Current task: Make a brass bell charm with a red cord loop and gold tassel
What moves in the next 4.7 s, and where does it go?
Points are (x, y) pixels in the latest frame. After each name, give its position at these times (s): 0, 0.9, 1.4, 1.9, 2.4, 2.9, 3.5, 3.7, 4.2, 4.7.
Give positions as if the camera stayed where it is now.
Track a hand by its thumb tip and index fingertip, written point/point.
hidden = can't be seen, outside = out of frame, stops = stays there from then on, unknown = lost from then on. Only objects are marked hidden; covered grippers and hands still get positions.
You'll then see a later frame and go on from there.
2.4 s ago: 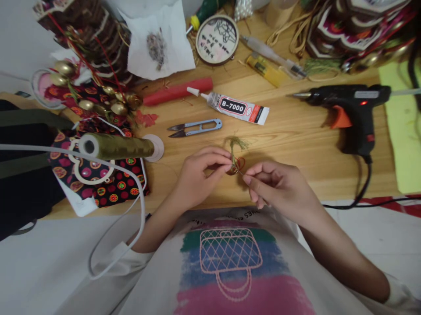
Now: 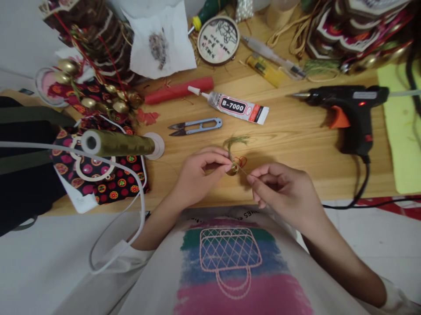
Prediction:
brass bell charm with red cord loop and gold tassel: (234, 165) (236, 165) (232, 189) (212, 187) (211, 145) (209, 147) (209, 148) (209, 147) (207, 143) (206, 145)
left hand: (231, 168)/(234, 169) (231, 168)/(234, 170) (223, 185)/(228, 187) (208, 185)/(213, 182) (206, 135)/(212, 138) (203, 135)/(210, 139) (205, 139)/(210, 142) (207, 139)/(210, 137) (212, 144)/(215, 135) (212, 148)/(215, 144)
right hand: (245, 180)/(251, 182) (260, 154)/(260, 159) (250, 187)/(249, 188) (223, 161)/(232, 158) (235, 125)/(239, 127) (216, 139)/(213, 137) (217, 140)/(214, 144) (217, 138)/(217, 143) (212, 138)/(214, 139) (216, 138)/(216, 140)

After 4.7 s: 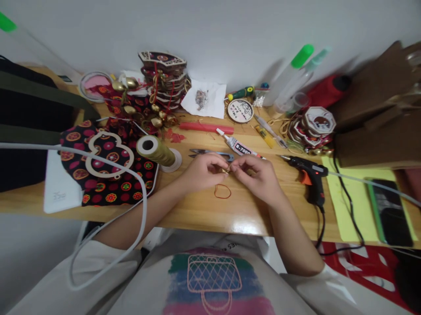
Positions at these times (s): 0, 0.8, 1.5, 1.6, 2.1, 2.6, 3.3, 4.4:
brass bell charm with red cord loop and gold tassel: (223, 171) (221, 177) (219, 177) (219, 177) (218, 178) (221, 174) (228, 185) (230, 185)
left hand: (227, 175)/(230, 172) (234, 172)/(231, 172) (231, 173)/(227, 173) (230, 173)/(227, 173) (227, 173)/(229, 173) (222, 176)/(229, 169) (229, 194)/(240, 169) (233, 178)/(246, 170)
right hand: (233, 168)/(231, 170) (231, 169)/(234, 169) (231, 170)/(230, 169) (232, 169)/(230, 171) (235, 169)/(232, 171) (234, 170)/(231, 172) (237, 186)/(234, 188) (241, 183)/(238, 185)

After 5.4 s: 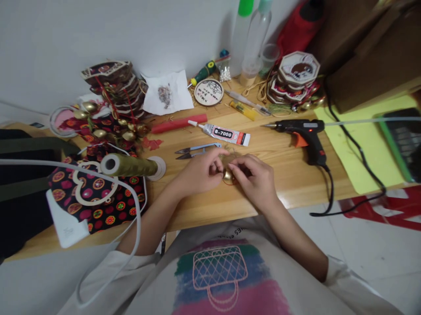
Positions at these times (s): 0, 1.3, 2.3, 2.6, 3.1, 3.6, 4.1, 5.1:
left hand: (220, 175)/(230, 158) (226, 170)/(229, 172) (226, 168)/(228, 168) (226, 164)/(227, 164) (223, 173)/(225, 171) (230, 173)/(220, 156) (232, 173)/(226, 159) (238, 171)/(235, 174)
right hand: (231, 165)/(230, 168) (232, 166)/(232, 169) (237, 165)/(237, 168) (242, 160)/(244, 163) (237, 169)/(239, 172) (231, 174)/(233, 175) (239, 165)/(239, 168) (239, 166)/(239, 168)

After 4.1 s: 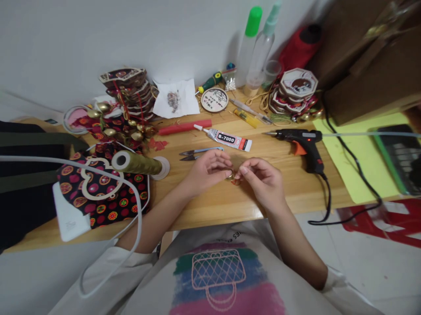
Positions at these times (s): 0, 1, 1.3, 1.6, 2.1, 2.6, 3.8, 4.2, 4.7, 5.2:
brass bell charm with red cord loop and gold tassel: (233, 178) (230, 179) (230, 178) (229, 177) (226, 176) (228, 179) (225, 182) (225, 184) (225, 183) (227, 187)
left hand: (234, 176)/(228, 162) (240, 174)/(236, 177) (240, 175)/(235, 175) (237, 173)/(235, 173) (236, 170)/(232, 170) (237, 176)/(236, 175) (233, 181)/(236, 177) (233, 183)/(237, 180) (231, 178)/(236, 177) (229, 190)/(239, 186)
right hand: (241, 168)/(240, 171) (241, 169)/(241, 172) (240, 169)/(241, 172) (240, 169)/(242, 173) (237, 174)/(235, 175) (243, 168)/(243, 173) (241, 173)/(244, 177) (243, 173)/(244, 175) (246, 173)/(247, 176) (244, 177)/(243, 179)

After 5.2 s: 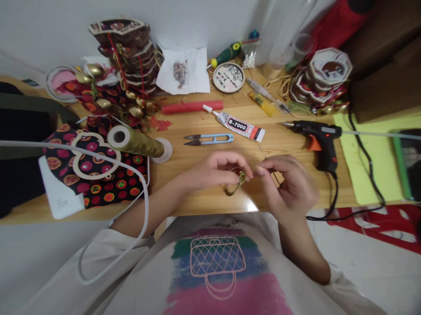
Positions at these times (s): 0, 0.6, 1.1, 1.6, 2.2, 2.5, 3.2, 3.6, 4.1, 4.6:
brass bell charm with red cord loop and gold tassel: (238, 179) (241, 177) (243, 178) (243, 178) (241, 175) (237, 173) (236, 171) (238, 171) (240, 169) (240, 168)
left hand: (239, 182)/(251, 178) (246, 178)/(257, 172) (247, 177)/(256, 173) (246, 173)/(257, 172) (244, 171)/(256, 173) (241, 172)/(250, 168) (243, 170)/(244, 161) (243, 169)/(244, 163) (240, 165)/(246, 165) (240, 162)/(249, 168)

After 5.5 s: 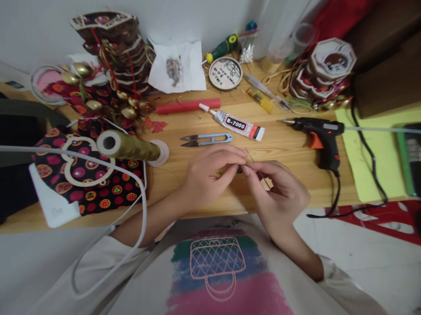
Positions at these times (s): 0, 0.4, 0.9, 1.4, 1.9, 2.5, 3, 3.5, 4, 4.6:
left hand: (238, 163)/(248, 167) (237, 161)/(247, 165) (238, 164)/(246, 167) (239, 164)/(247, 166) (245, 169)/(254, 165) (242, 159)/(249, 164) (240, 158)/(248, 162) (243, 166)/(249, 162) (243, 161)/(247, 162) (242, 159)/(246, 163)

